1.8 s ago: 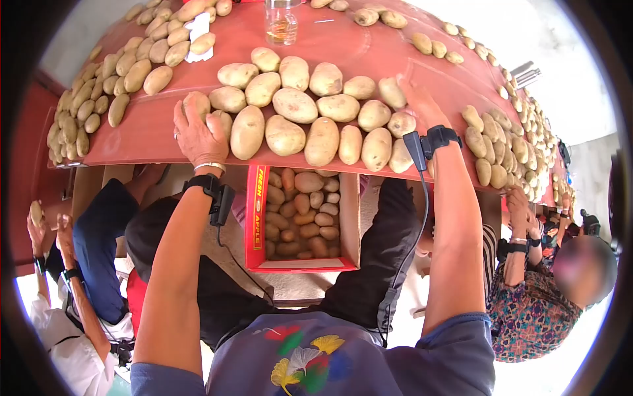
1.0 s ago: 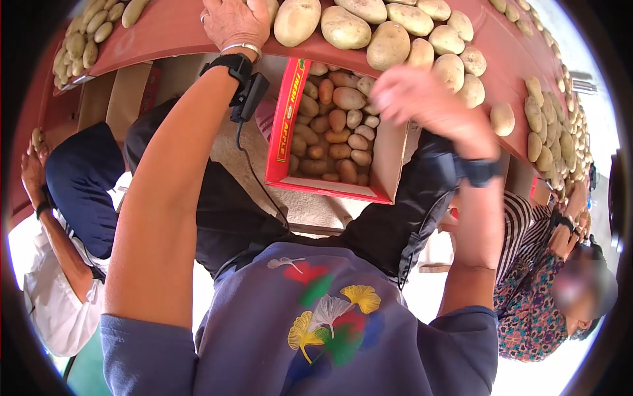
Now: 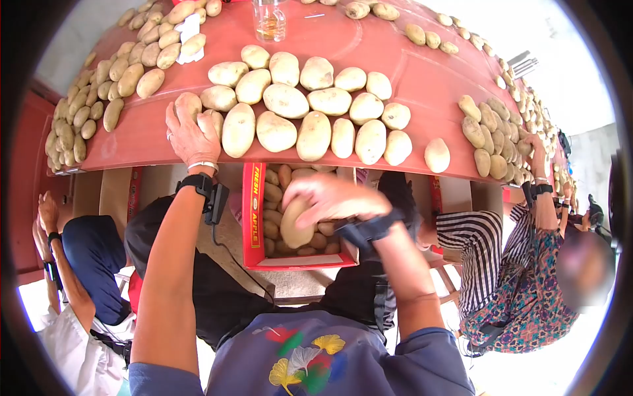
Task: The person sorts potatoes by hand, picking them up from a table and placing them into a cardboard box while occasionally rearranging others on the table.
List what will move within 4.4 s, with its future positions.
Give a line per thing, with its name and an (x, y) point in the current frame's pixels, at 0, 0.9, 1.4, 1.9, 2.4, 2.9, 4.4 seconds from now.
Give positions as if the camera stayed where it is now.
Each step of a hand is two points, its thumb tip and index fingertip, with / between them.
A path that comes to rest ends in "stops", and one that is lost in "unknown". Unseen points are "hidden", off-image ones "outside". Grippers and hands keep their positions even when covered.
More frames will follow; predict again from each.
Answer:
tan oval potato: (297, 223) (408, 92) (399, 93) stops
tapered pale potato: hidden hidden hidden hidden hidden (311, 228) (424, 101)
left hand: (202, 113)/(183, 95) (201, 118)/(182, 99) (199, 118)/(183, 99) (201, 118)/(187, 102) (210, 111)/(191, 93) (212, 109)/(196, 89) (220, 106)/(203, 87)
right hand: (301, 226)/(290, 205) (412, 87)/(415, 80) (398, 84)/(408, 85) (318, 191)/(320, 189) (319, 219)/(323, 217) (306, 229)/(317, 225) (429, 146)/(433, 140)

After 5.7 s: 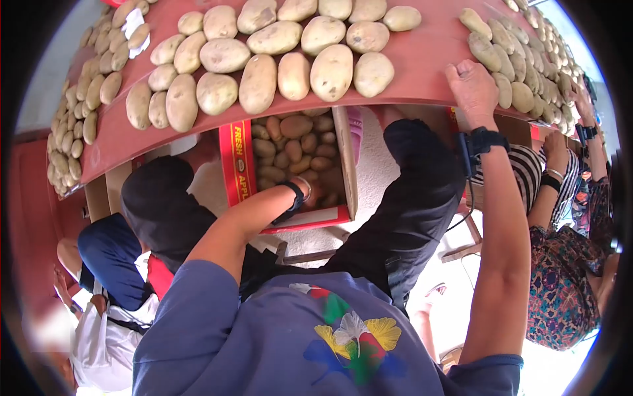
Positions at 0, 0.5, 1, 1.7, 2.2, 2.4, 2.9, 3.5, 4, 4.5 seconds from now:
round greyish potato: hidden hidden (404, 71) (415, 38) (405, 34) stops
smooth oblong potato: hidden hidden hidden hidden hidden hidden hidden (385, 130) (412, 60) (412, 60)
left hand: (311, 203)/(328, 195) (323, 201)/(325, 189) (428, 94)/(446, 63) (437, 62)/(451, 38) (287, 156)/(288, 145) (312, 169)/(322, 157) (322, 173)/(323, 171) (376, 162)/(381, 159) (404, 92)/(405, 86) (397, 97)/(401, 78)

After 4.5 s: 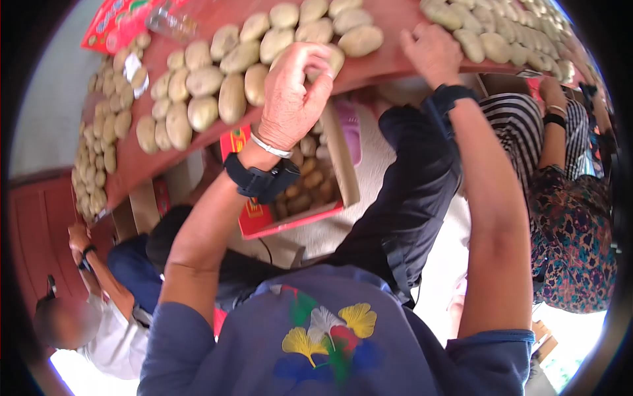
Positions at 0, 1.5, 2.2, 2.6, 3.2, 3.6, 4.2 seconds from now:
yellow-brown oval potato: hidden (306, 178) outside (377, 8) (382, 19) stops
left hand: (329, 71)/(326, 54) (310, 184)/(312, 172) (381, 10)/outside (391, 9)/(379, 1) (310, 140)/(318, 136) (292, 170)/(296, 161) (328, 159)/(335, 155)
right hand: (408, 33)/(418, 39) (404, 33)/(419, 39) (410, 31)/(420, 37) (404, 24)/(415, 18) (389, 26)/(396, 15) (406, 24)/(411, 24) (405, 24)/(414, 31)

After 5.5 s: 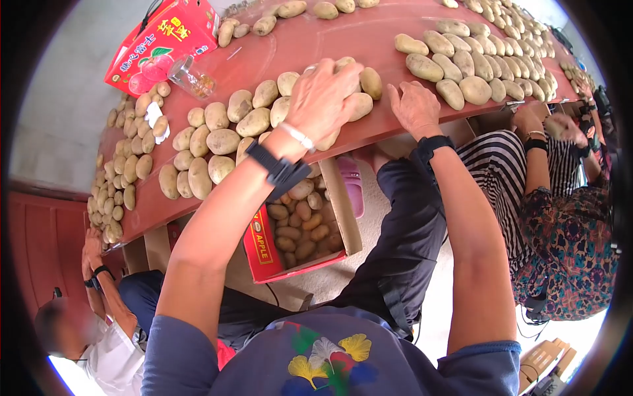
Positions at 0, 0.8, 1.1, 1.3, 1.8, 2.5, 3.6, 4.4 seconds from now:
speckled tan potato: hidden hidden hidden hidden hidden (305, 73) (322, 77) (322, 77)
left hand: (352, 95)/(356, 70) (309, 214)/(313, 212) (301, 234)/(311, 225) (331, 243)/(347, 236) (345, 249)/(353, 234) (302, 82)/(305, 61) (274, 221)/(283, 210) (317, 217)/(317, 205)

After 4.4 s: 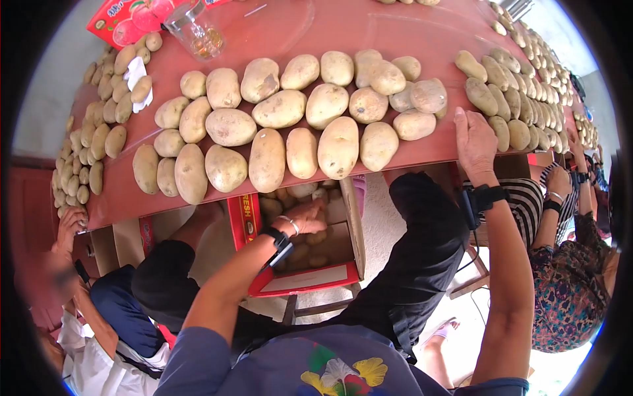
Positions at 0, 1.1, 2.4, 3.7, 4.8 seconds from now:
yellow potato: hidden hidden (347, 259) (354, 68) (354, 68)
left hand: (324, 226)/(323, 210) (382, 195)/(385, 177) (339, 277)/(356, 250) (311, 253)/(319, 245) (336, 244)/(343, 234)

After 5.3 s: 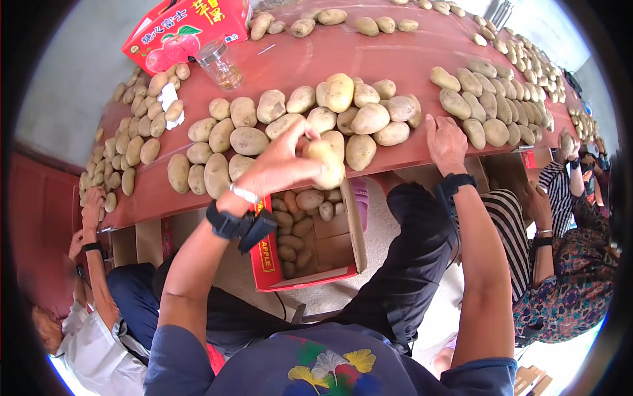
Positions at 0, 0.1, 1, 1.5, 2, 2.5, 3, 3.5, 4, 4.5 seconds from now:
long pale yellow potato: (324, 164) (334, 141) (344, 127) stops
pale oval potato: hidden hidden hidden hidden hidden (319, 194) (309, 92) (312, 93) (314, 94) (316, 96)
left hand: (324, 169)/(320, 146) (333, 141)/(324, 121) (286, 227)/(290, 219) (304, 234)/(309, 227) (313, 234)/(317, 225) (306, 208)/(314, 173) (312, 112)/(311, 83) (311, 225)/(313, 223) (289, 247)/(296, 240) (297, 246)/(296, 240)

